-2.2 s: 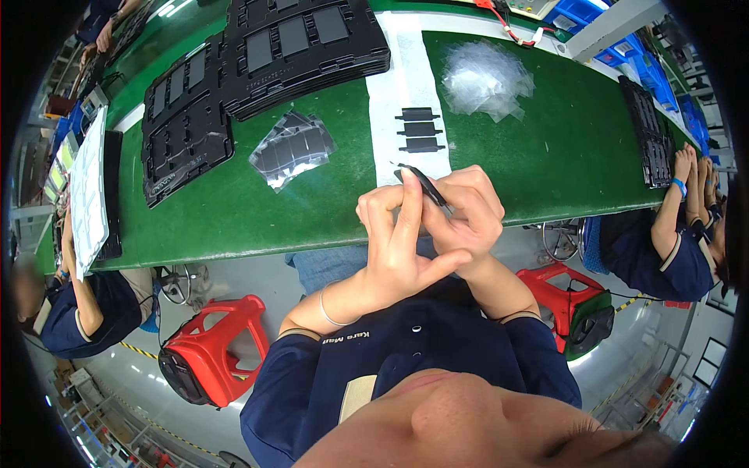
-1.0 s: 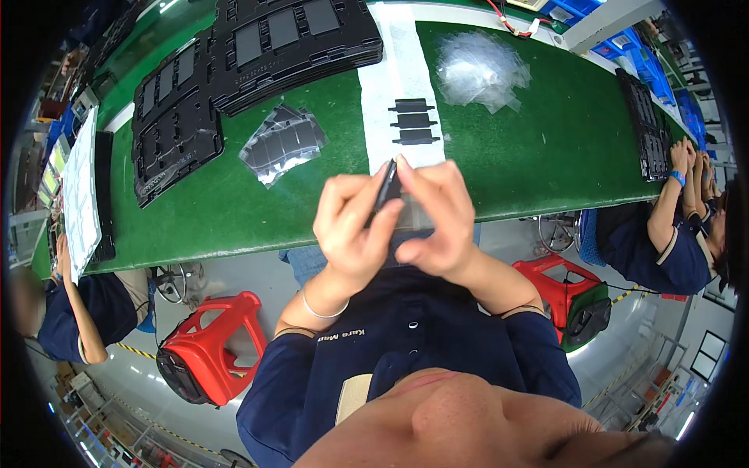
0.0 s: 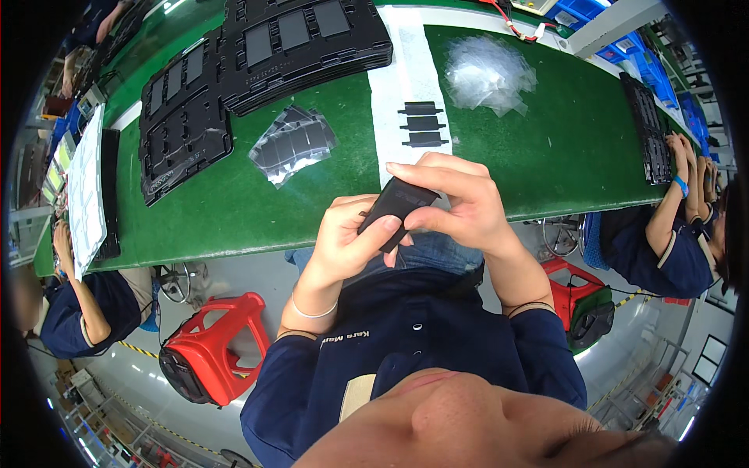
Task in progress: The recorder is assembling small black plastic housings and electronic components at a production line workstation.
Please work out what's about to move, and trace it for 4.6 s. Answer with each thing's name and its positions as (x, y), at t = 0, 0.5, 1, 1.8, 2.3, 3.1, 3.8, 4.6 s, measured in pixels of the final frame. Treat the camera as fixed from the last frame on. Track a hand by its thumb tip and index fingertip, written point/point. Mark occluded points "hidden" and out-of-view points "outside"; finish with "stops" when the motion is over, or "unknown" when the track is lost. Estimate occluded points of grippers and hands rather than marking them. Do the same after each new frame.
flat black battery: (397, 212) (392, 206) (389, 200) (394, 210) (382, 196) (227, 5) outside hidden
left hand: (394, 217)/(407, 225) (389, 209)/(406, 214) (390, 203)/(403, 210) (395, 209)/(424, 202) (378, 193)/(406, 185) (233, 7)/(227, 3) outside unknown
right hand: (403, 230)/(393, 171) (442, 162)/(432, 164) (414, 165)/(413, 171) (381, 165)/(388, 180) (379, 161)/(381, 170) (421, 182)/(418, 175) (416, 201)/(425, 195) (413, 186)/(420, 180)

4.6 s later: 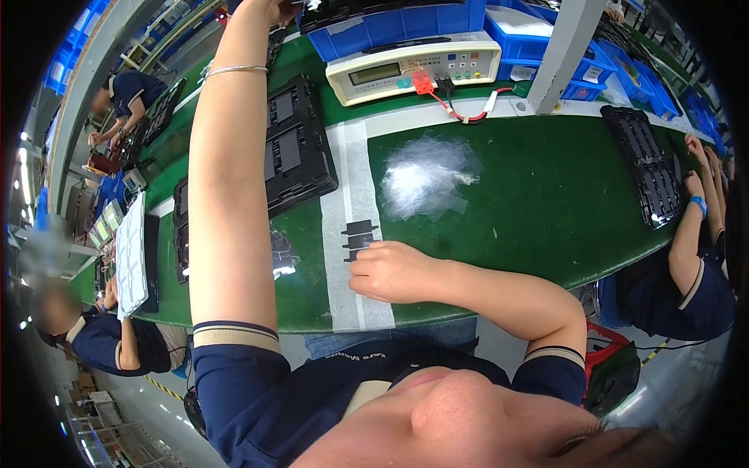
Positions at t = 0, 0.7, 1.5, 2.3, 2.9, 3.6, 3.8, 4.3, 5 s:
flat black battery: hidden (259, 45) (306, 135) (285, 151) (285, 151) (274, 144) (270, 141) (338, 235) (332, 261)
flat black battery: hidden (218, 72) (276, 151) (261, 165) stops
black plastic battery tray: (374, 8) (235, 77) (284, 146) (267, 162) stops
clear sheet with black tabbed stickers: (359, 239) (359, 239) (359, 239) (320, 225) (345, 287) (338, 272) stops
left hand: outside (174, 116)/(181, 98) (237, 179)/(232, 165) (312, 224)/(313, 221) (345, 285)/(348, 272) (293, 147)/(294, 133) (284, 138)/(282, 131) (316, 236)/(306, 209) (338, 266)/(349, 284)
right hand: (363, 291)/(368, 287) (363, 287)/(370, 282) (374, 311)/(363, 272) (330, 230)/(325, 226) (380, 221)/(385, 213) (390, 193)/(392, 177) (372, 202)/(374, 193) (350, 221)/(358, 226) (349, 232)/(366, 245)

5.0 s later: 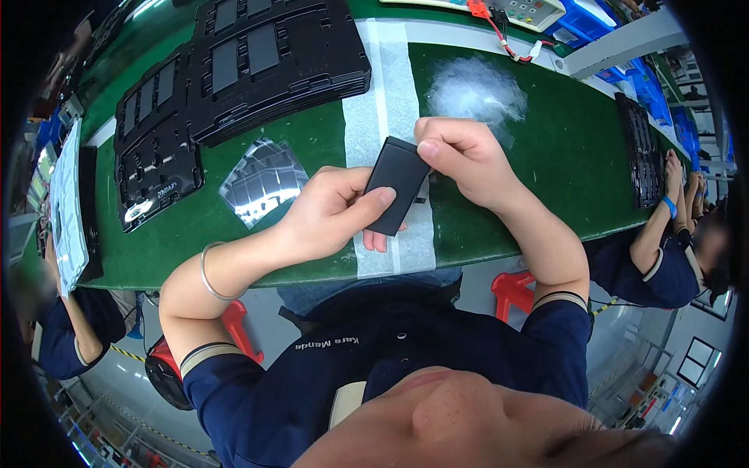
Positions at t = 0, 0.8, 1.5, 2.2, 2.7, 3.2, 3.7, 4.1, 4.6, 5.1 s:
flat black battery: (394, 185) (405, 201) (386, 162) (397, 171) (442, 195) (429, 198) stops
clear sheet with black tabbed stickers: (421, 194) (421, 194) (421, 194) (421, 194) (383, 200) (376, 212) (377, 211) (374, 207) stops
left hand: (390, 191)/(396, 215) (398, 204)/(412, 229) (383, 165)/(407, 174) (386, 169)/(404, 176) (357, 261)/(379, 216) (349, 259)/(367, 223) (355, 248)/(365, 226) (351, 255)/(369, 222) (352, 254)/(369, 222) (354, 247)/(368, 225)
right hand: (419, 147)/(429, 166) (455, 167)/(376, 129) (402, 163)/(410, 107) (404, 210)/(373, 162) (458, 220)/(444, 188) (450, 225)/(434, 191) stops

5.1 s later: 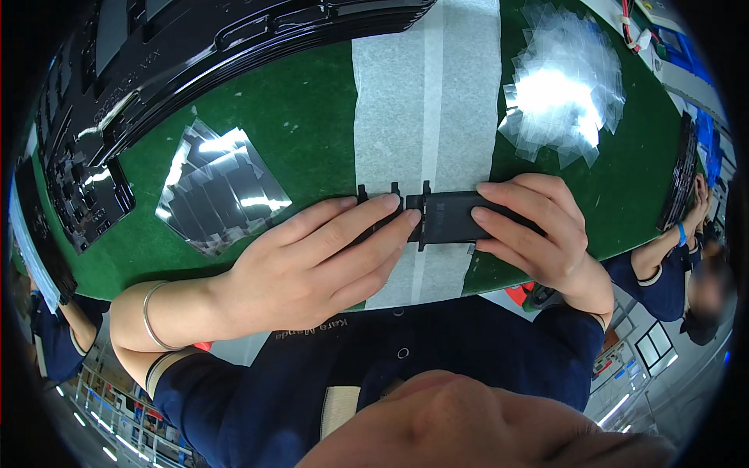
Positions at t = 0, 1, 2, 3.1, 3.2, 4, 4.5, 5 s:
flat black battery: (473, 216) (471, 217) (404, 314) (442, 338) (443, 335) (443, 327) (415, 307) (408, 316)
clear sheet with black tabbed stickers: (396, 215) (396, 217) (430, 309) (449, 233) stops
left hand: (362, 267)/(383, 240) (361, 271)/(384, 241) (397, 308)/(402, 298) (413, 338)/(415, 347) (410, 334)/(410, 345) (437, 329)/(428, 337) (402, 311)/(409, 301) (401, 308)/(413, 306)
right hand: (491, 243)/(487, 208) (486, 242)/(478, 214) (447, 304)/(453, 293) (431, 329)/(441, 332) (431, 326)/(442, 331) (423, 313)/(445, 328) (417, 309)/(434, 293) (430, 316)/(448, 320)

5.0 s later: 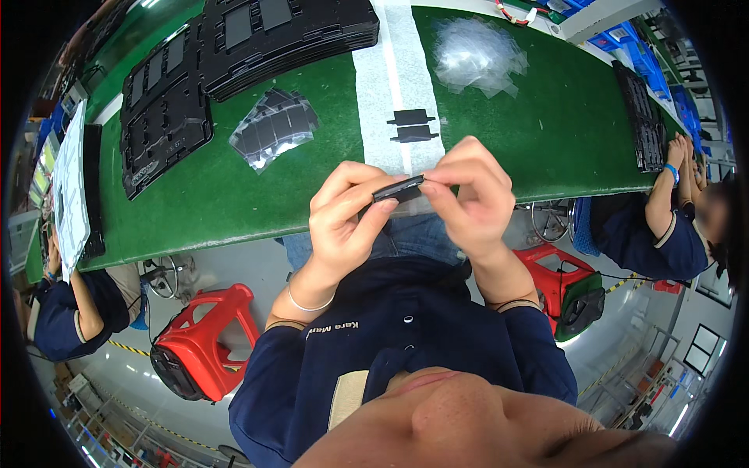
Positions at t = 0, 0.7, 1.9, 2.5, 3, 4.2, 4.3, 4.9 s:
flat black battery: (398, 191) (385, 189) (391, 199) (385, 198) (383, 192) (351, 164) (253, 110) outside
clear sheet with black tabbed stickers: (412, 125) (412, 125) (412, 125) (412, 125) (412, 125) (412, 125) (412, 125) (386, 184)
left hand: (396, 202)/(399, 177) (386, 194)/(383, 173) (380, 197)/(405, 201) (384, 199)/(402, 201) (374, 193)/(407, 186) (337, 175)/(352, 157) (283, 99)/(291, 82) (324, 19)/outside
right hand: (415, 186)/(425, 173) (399, 226)/(410, 159) (411, 203)/(425, 163) (408, 168)/(408, 169) (414, 148)/(405, 161) (420, 154)/(415, 129) (411, 192)/(419, 137) (408, 220)/(402, 187)

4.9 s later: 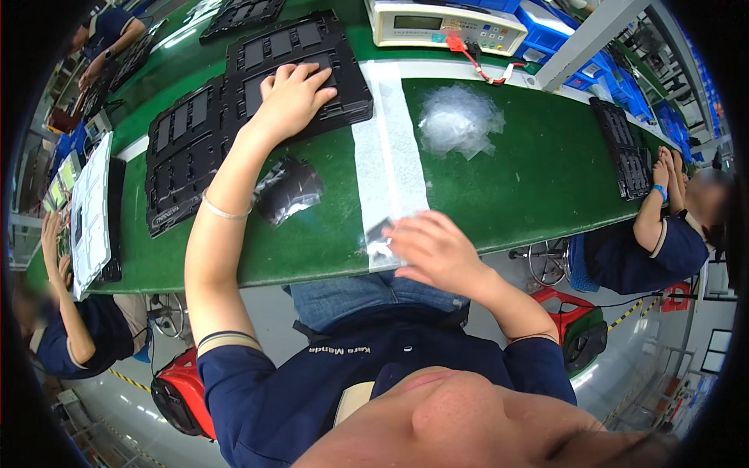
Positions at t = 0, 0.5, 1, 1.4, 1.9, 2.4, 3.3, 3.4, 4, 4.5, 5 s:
flat black battery: (287, 84) (287, 84) (287, 84) (287, 84) hidden hidden (376, 159) (380, 165) (384, 176) (384, 184) (383, 183)
clear sheet with black tabbed stickers: (380, 240) (371, 183) (391, 198) (390, 192) (390, 192) (390, 192) (390, 192) (390, 192) hidden hidden hidden
left hand: (328, 94)/(323, 69) (367, 179)/(367, 168) (385, 201)/(382, 172) (374, 178)/(374, 146) (294, 92)/(277, 67) (272, 88)/(257, 62) (375, 173)/(381, 152) (380, 180)/(386, 158) (385, 191)/(398, 176) stops
right hand: (402, 272)/(395, 243) (393, 174)/(377, 176) (395, 190)/(400, 189) (448, 121)/(458, 107) (433, 118)/(442, 108) (426, 126)/(429, 113) (387, 130)/(388, 135) (392, 137)/(394, 143) (632, 268)/(643, 244) (671, 415)/(670, 407) (649, 415)/(652, 408)

